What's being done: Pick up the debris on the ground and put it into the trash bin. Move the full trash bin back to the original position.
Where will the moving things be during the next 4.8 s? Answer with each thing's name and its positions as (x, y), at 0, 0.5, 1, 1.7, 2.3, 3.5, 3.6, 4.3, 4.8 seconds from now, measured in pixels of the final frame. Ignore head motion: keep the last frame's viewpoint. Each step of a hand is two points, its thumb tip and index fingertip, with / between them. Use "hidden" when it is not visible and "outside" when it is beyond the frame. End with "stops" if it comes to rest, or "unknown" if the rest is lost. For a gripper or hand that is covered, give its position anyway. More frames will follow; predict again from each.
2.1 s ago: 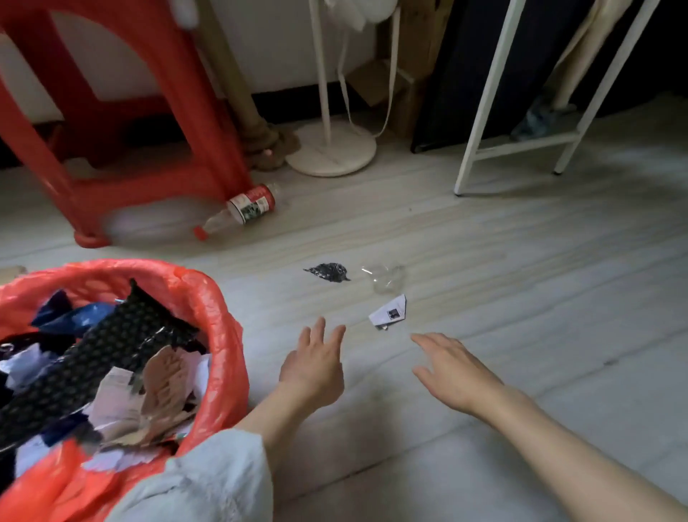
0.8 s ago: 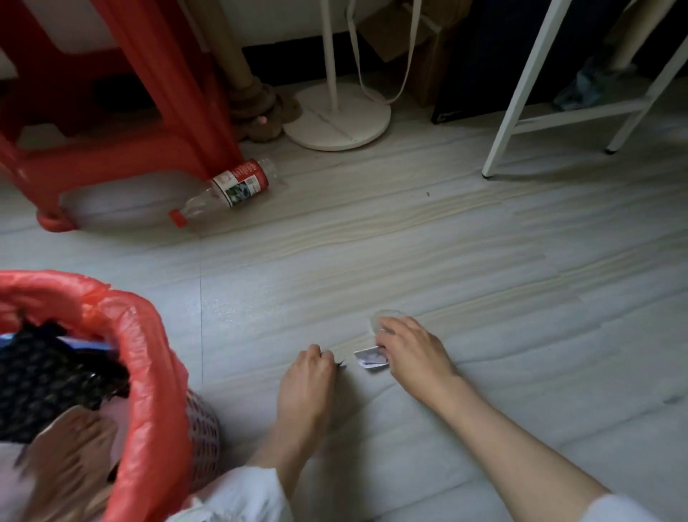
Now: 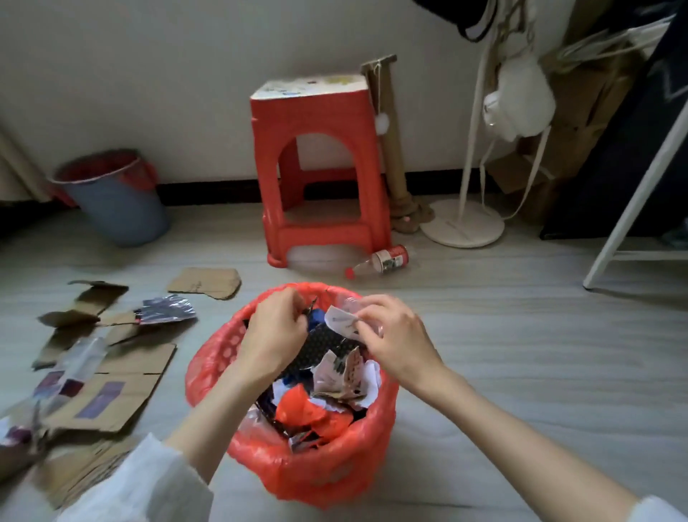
basket trash bin with red liner: (301, 393) (310, 391) (324, 400) hidden hidden hidden hidden hidden hidden
white paper scrap: (343, 322) (337, 387) stops
clear plastic scrap: (357, 305) (345, 343) stops
left hand: (294, 315)/(302, 308) (252, 331)/(252, 307) (233, 335)/(246, 336) unknown
right hand: (359, 320)/(353, 322) (354, 336)/(356, 328) (397, 326)/(395, 329) unknown

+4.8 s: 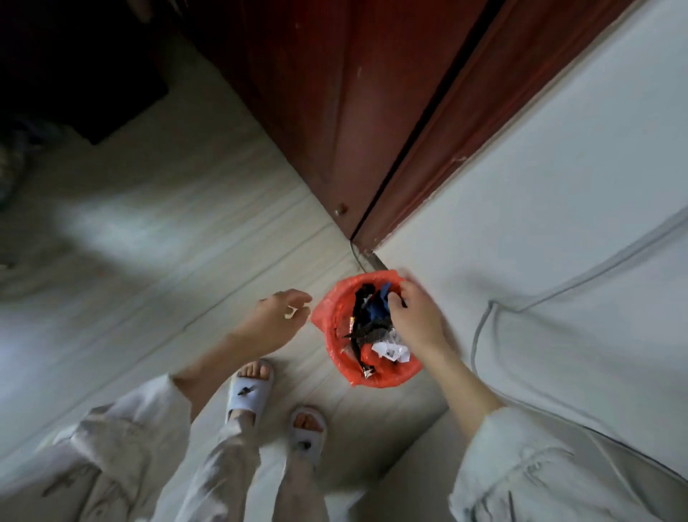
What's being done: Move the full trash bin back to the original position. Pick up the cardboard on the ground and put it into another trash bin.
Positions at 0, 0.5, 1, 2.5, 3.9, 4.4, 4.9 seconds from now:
left hand: (306, 307)/(310, 298) outside unknown
right hand: (390, 290)/(386, 282) outside unknown

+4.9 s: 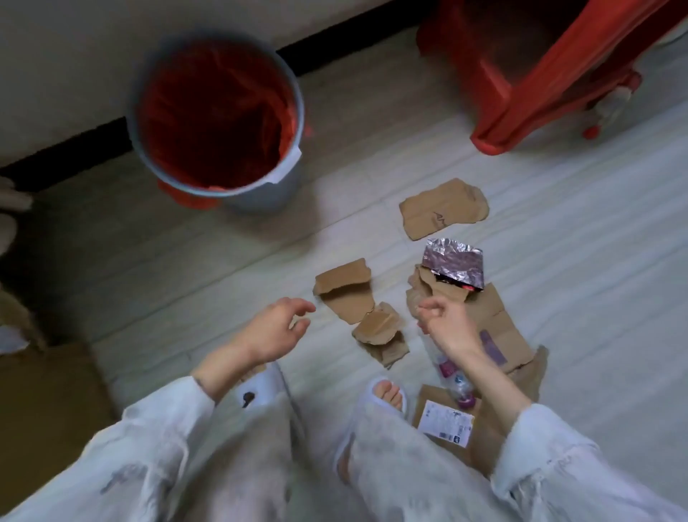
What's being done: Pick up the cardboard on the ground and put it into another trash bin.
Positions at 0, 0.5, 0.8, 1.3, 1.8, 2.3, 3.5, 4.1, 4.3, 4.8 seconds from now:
folded torn cardboard scrap: (345, 288) (354, 289) (353, 287) (356, 254) (254, 136) hidden hidden hidden hidden hidden
bent corrugated cardboard scrap: (381, 335) (385, 330) (386, 307) (392, 272) (344, 131) (335, 118) (302, 178) stops
flat cardboard piece with black lettering: (443, 209) (443, 209) (443, 209) (443, 209) (443, 209) (443, 209) (443, 209) (440, 213) (440, 211) (426, 215)
silver foil wrapper with cardboard scrap: (450, 269) (450, 269) (450, 269) (450, 269) (450, 269) (450, 269) (451, 265) (457, 255) (454, 255) (461, 253)
left hand: (306, 314)/(313, 304) (348, 288)/(346, 273) (349, 298)/(345, 268) (344, 263)/(347, 247) (232, 165)/(236, 142) (264, 202)/(263, 198) (346, 229)/(369, 212) (399, 240)/(420, 221) (414, 245)/(424, 219) (391, 230)/(394, 227)
right hand: (418, 314)/(413, 310) (388, 318)/(397, 319) (397, 303)/(409, 310) (401, 267)/(396, 275) (356, 161)/(354, 151) (336, 171)/(332, 159) (416, 286)/(447, 259) (438, 294)/(444, 272) (433, 296)/(437, 278) (451, 285)/(445, 270)

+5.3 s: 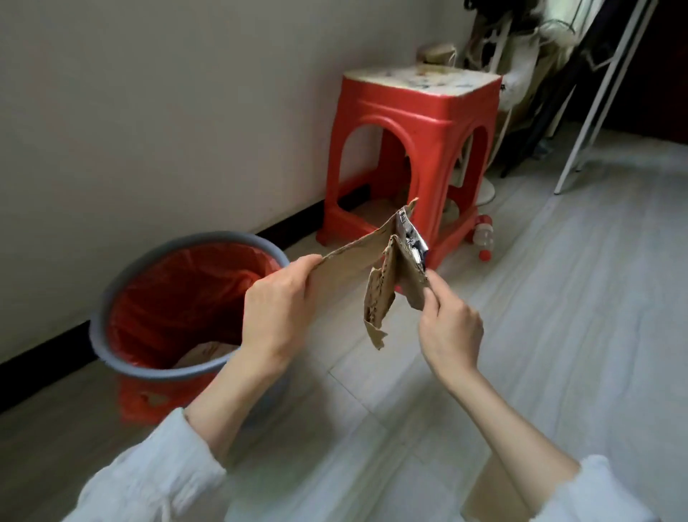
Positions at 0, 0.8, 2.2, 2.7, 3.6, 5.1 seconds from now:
flat cardboard piece with black lettering: (360, 242) (175, 321) hidden hidden hidden hidden
silver foil wrapper with cardboard scrap: (398, 264) (253, 202) (202, 361) (203, 365) hidden hidden
flattened cardboard with purple label: (495, 497) (495, 497) (495, 497) (495, 497) (495, 497) (410, 399)
long ragged cardboard piece: outside outside outside outside outside (543, 504)
left hand: (311, 272)/(322, 261) (141, 300)/(163, 297) (106, 340)/(103, 297) (105, 339)/(111, 297) (379, 396)/(397, 380) (360, 492)/(372, 447)
right hand: (431, 289)/(422, 269) (298, 228)/(290, 208) (208, 353)/(209, 352) (221, 370)/(215, 355) (454, 393)/(438, 374) (524, 507)/(553, 476)

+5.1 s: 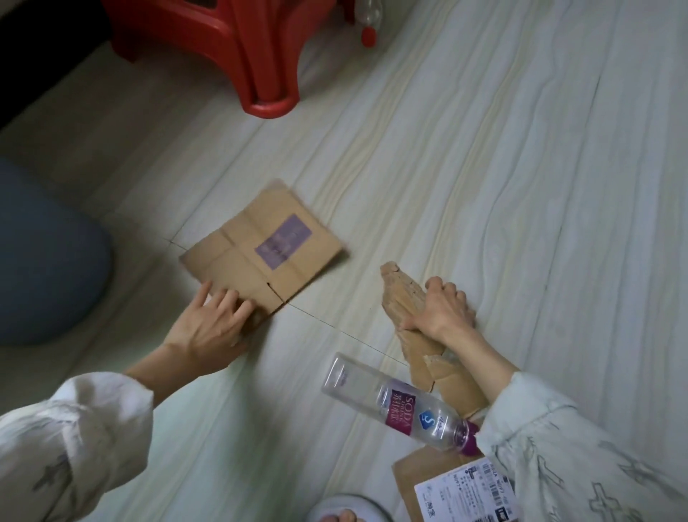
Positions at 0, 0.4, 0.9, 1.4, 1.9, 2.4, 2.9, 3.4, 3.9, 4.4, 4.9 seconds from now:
flattened cardboard with purple label: (263, 253) (209, 267) (188, 257) outside hidden outside outside outside stops
long ragged cardboard piece: (411, 317) (376, 282) (341, 262) outside hidden hidden hidden hidden hidden hidden hidden
small torn cardboard scrap: (457, 385) (457, 385) (457, 385) (457, 385) (457, 385) (457, 385) (457, 385) (457, 385) (457, 385) (457, 385) (468, 344)
folded cardboard with white shipping label: (457, 487) (457, 487) (457, 487) (457, 487) (457, 487) (457, 487) (457, 487) (457, 487) (457, 487) (487, 505) (499, 460)
left hand: (232, 358)/(237, 313) (261, 342)/(243, 286) (181, 339)/(210, 306) outside unknown
right hand: (399, 321)/(429, 285) (389, 264)/(394, 276) (363, 259)/(372, 271) (214, 134)/(208, 148) unknown

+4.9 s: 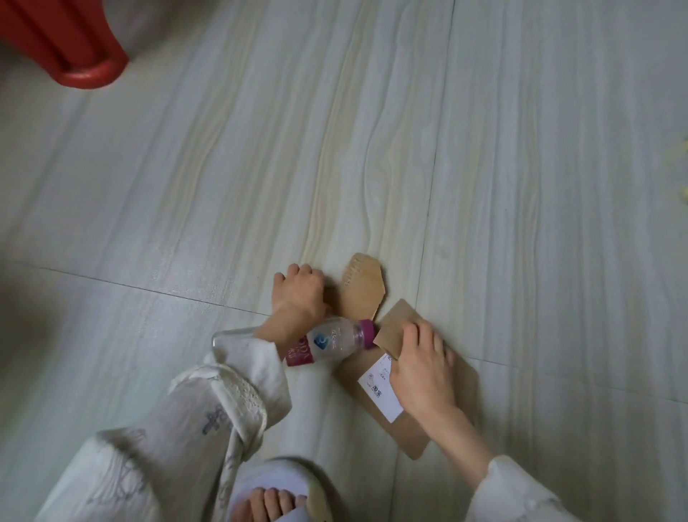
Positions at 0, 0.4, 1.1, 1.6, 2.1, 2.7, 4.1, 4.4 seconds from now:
small torn cardboard scrap: (358, 287) (283, 247) hidden hidden hidden hidden hidden hidden
folded cardboard with white shipping label: (403, 382) (398, 324) outside hidden hidden hidden outside outside
left hand: (327, 299)/(317, 276) (256, 239)/(253, 237) unknown
right hand: (402, 372)/(404, 341) (404, 294)/(399, 271) outside unknown

